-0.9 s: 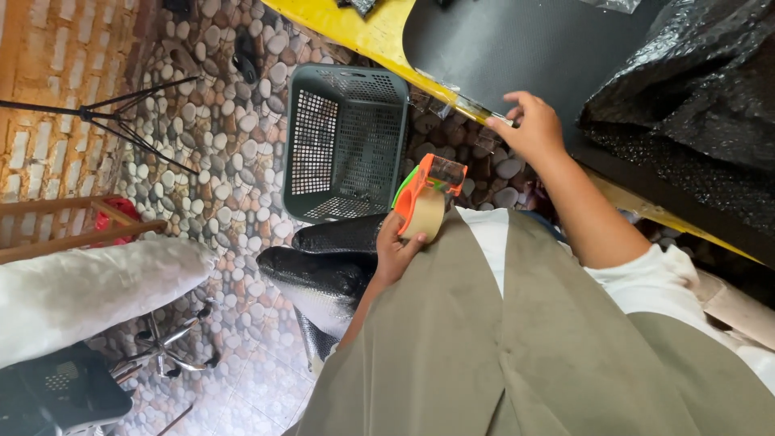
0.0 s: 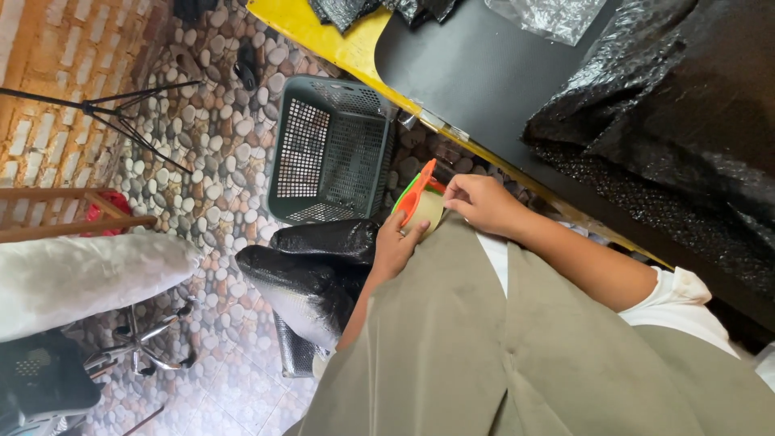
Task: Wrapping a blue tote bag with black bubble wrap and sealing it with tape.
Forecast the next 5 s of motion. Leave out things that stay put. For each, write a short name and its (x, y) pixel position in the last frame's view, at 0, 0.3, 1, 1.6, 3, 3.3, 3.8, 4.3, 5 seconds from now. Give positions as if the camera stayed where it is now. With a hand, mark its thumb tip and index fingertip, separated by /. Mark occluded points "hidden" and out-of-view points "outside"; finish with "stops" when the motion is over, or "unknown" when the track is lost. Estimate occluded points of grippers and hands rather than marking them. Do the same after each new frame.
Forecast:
orange and green tape dispenser with tape roll: (421, 200) (439, 203) (451, 215) (415, 219) (422, 181) (423, 175) (443, 189) (425, 191) (410, 190)
clear tape strip: hidden (460, 189) (476, 168) (475, 168) (480, 150) stops
clear tape strip: hidden hidden hidden hidden (446, 182) (472, 165) (482, 157) (482, 195) (513, 172)
left hand: (426, 222)/(409, 232) (445, 230)/(425, 238) (446, 247)/(428, 252) (411, 250)/(400, 251) (420, 199)/(395, 210) (422, 202)/(400, 203) (435, 214)/(410, 217) (414, 224)/(398, 226) (394, 206)/(386, 209)
right hand: (448, 202)/(451, 197) (470, 195)/(479, 189) (481, 153)/(491, 148) (479, 157)/(488, 151) (456, 182)/(462, 180) (494, 163)/(498, 160) (491, 136)/(504, 139) (489, 183)/(500, 181) (501, 174)/(546, 163)

